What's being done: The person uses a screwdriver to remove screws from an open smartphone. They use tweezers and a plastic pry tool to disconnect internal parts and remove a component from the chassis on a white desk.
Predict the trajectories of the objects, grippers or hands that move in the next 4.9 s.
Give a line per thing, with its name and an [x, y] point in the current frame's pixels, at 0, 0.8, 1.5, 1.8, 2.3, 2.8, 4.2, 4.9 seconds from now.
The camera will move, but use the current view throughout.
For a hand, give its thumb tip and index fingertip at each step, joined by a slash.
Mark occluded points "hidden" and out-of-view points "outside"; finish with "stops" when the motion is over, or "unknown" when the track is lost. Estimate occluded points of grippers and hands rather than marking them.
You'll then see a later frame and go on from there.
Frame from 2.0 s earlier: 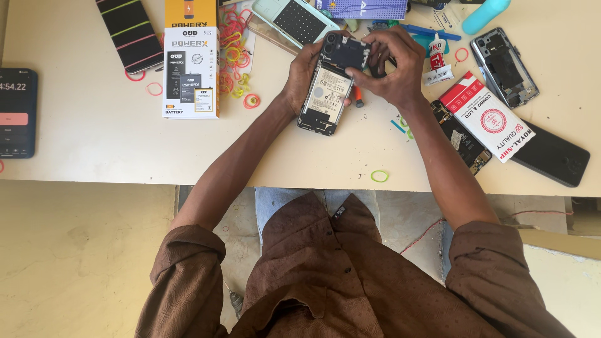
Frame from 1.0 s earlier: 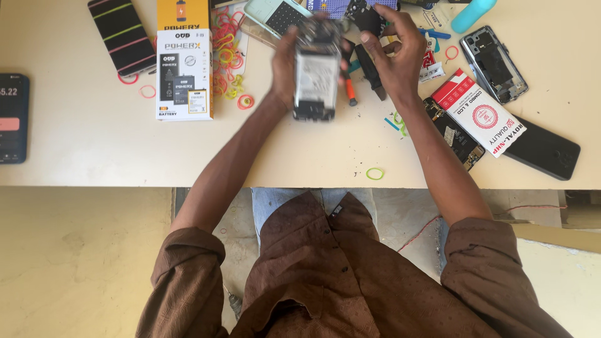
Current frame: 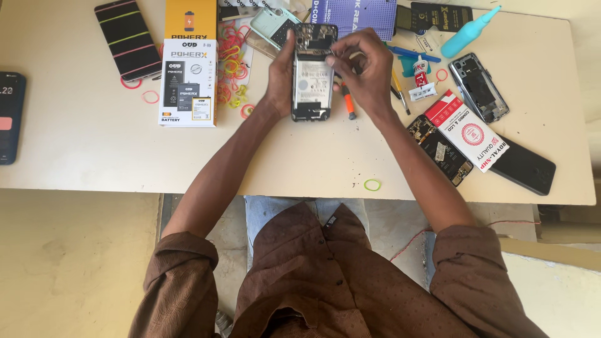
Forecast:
open smartphone with exposed battery: [313, 73] [321, 77] [322, 77] [316, 67] [295, 41] [332, 53] [331, 126] [331, 127]
orange-handled screwdriver: [348, 101] [348, 101] [348, 101] [348, 101] [348, 101] [348, 101] [380, 40] [349, 58]
left hand: [285, 30]/[329, 40] [294, 38]/[334, 48] [294, 37]/[335, 47] [278, 30]/[326, 33] [243, 25]/[282, 5] [256, 19]/[317, 21] [331, 111]/[327, 88] [323, 84]/[333, 77]
right hand: [329, 59]/[338, 51] [331, 66]/[333, 59] [331, 67]/[337, 64] [359, 42]/[359, 37] [326, 85]/[324, 61] [370, 41]/[359, 28] [365, 43]/[367, 39] [336, 66]/[345, 56]

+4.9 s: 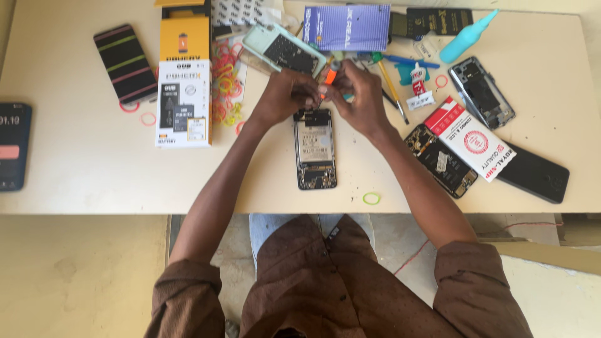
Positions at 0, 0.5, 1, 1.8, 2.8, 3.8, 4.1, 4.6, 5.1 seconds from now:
orange-handled screwdriver: [329, 80] [321, 86] [325, 87] [323, 93] [326, 85] [324, 86] [325, 86] [326, 88] [327, 92]
left hand: [309, 101]/[319, 94] [313, 105]/[317, 96] [305, 70]/[318, 54] [324, 84]/[320, 73] [315, 82]/[326, 67] [305, 77]/[322, 66] [304, 77]/[324, 69] [300, 76]/[323, 70] [304, 78]/[325, 75]
right hand: [319, 86]/[328, 75] [312, 97]/[324, 83] [311, 97]/[325, 90] [312, 100]/[327, 80] [316, 93]/[319, 68] [323, 89]/[328, 57] [316, 91]/[327, 59] [317, 97]/[329, 60] [311, 97]/[324, 66]

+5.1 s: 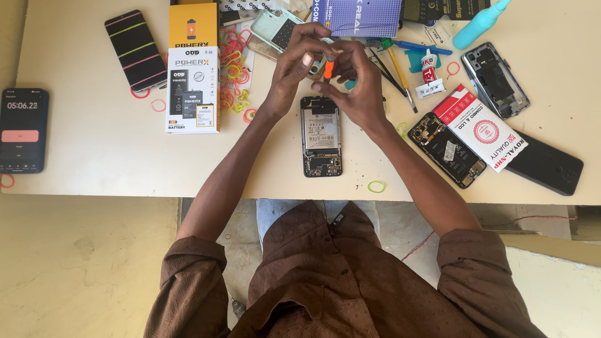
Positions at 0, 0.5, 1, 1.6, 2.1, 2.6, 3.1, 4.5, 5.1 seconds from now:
orange-handled screwdriver: [329, 69] [341, 56] [336, 84] stops
black tweezers: [390, 76] [390, 76] [381, 69] [374, 63] [351, 92] stops
left hand: [309, 59]/[331, 57] [323, 58]/[327, 54] [323, 88]/[324, 84] [319, 101]/[323, 92] stops
right hand: [317, 80]/[331, 48] [337, 63]/[348, 35] [364, 73]/[365, 65] [368, 68]/[363, 58] [346, 98]/[343, 92] [344, 99]/[341, 94] [342, 100]/[340, 95] stops

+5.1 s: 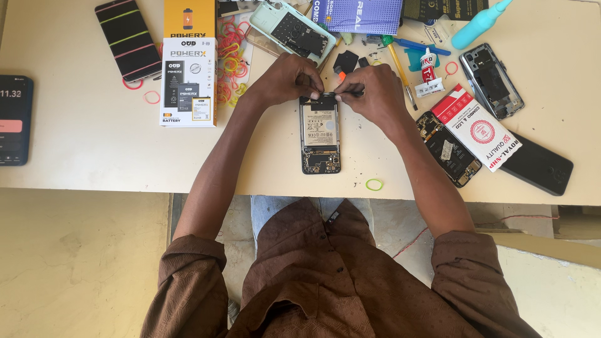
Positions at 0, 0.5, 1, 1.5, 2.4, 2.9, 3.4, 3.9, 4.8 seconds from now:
orange-handled screwdriver: [341, 75] [341, 75] [341, 75] [341, 75] [341, 75] [341, 75] [357, 60] [352, 58] [342, 62]
black tweezers: [351, 89] [350, 88] [351, 88] [351, 87] [352, 73] [363, 67] [372, 60] [372, 60] hidden
left hand: [318, 98]/[321, 90] [318, 98]/[320, 90] [319, 95]/[318, 89] [319, 89]/[316, 82] [278, 29]/[278, 24] [321, 71]/[327, 65] [323, 85]/[332, 81] [329, 89]/[334, 83] [331, 88]/[334, 79]
right hand: [338, 98]/[339, 93] [336, 96]/[337, 91] [337, 97]/[338, 91] [335, 92]/[337, 86] [340, 76]/[338, 64] [358, 72]/[364, 61] [349, 63]/[357, 37] [345, 60]/[354, 30] [339, 64]/[341, 37]

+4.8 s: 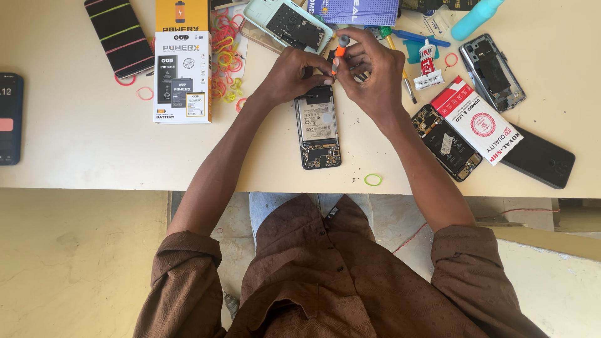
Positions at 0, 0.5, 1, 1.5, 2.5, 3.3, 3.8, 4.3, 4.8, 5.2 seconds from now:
orange-handled screwdriver: [339, 54] [339, 53] [336, 55] [342, 54] [345, 57] [346, 55] [345, 55] [354, 60] [375, 46] [362, 68]
left hand: [329, 82]/[332, 73] [331, 84]/[332, 75] [334, 86]/[333, 76] [330, 76]/[335, 70] [334, 85]/[333, 74] [335, 84]/[337, 75] [333, 86]/[332, 77] [331, 89]/[330, 80] [331, 93]/[332, 85] [330, 90]/[327, 83]
right hand: [337, 58]/[339, 30] [330, 53]/[339, 42] [331, 62]/[332, 43] [339, 50]/[334, 29] [334, 59]/[345, 30] [342, 61]/[345, 24] [334, 65]/[339, 24] [333, 64]/[342, 26] [355, 53]/[364, 13] [348, 79]/[348, 49]

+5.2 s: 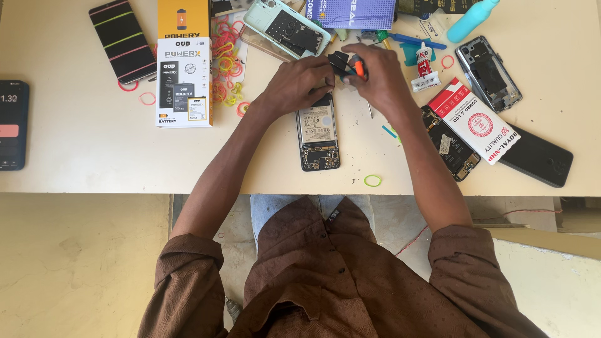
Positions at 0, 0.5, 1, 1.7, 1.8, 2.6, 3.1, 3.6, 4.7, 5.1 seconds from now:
orange-handled screwdriver: [359, 69] [352, 66] [348, 53] [344, 54] [342, 57] [339, 62] stops
left hand: [328, 91]/[325, 83] [288, 33]/[289, 31] [320, 64]/[331, 59] [333, 86]/[335, 77] stops
right hand: [345, 80]/[345, 49] [346, 75]/[342, 47] [339, 53]/[353, 31] [335, 55]/[348, 35] [330, 59]/[346, 38] [324, 69]/[330, 37] [326, 73]/[328, 43] [330, 71]/[327, 45] [325, 65]/[330, 49] [323, 75]/[329, 42]

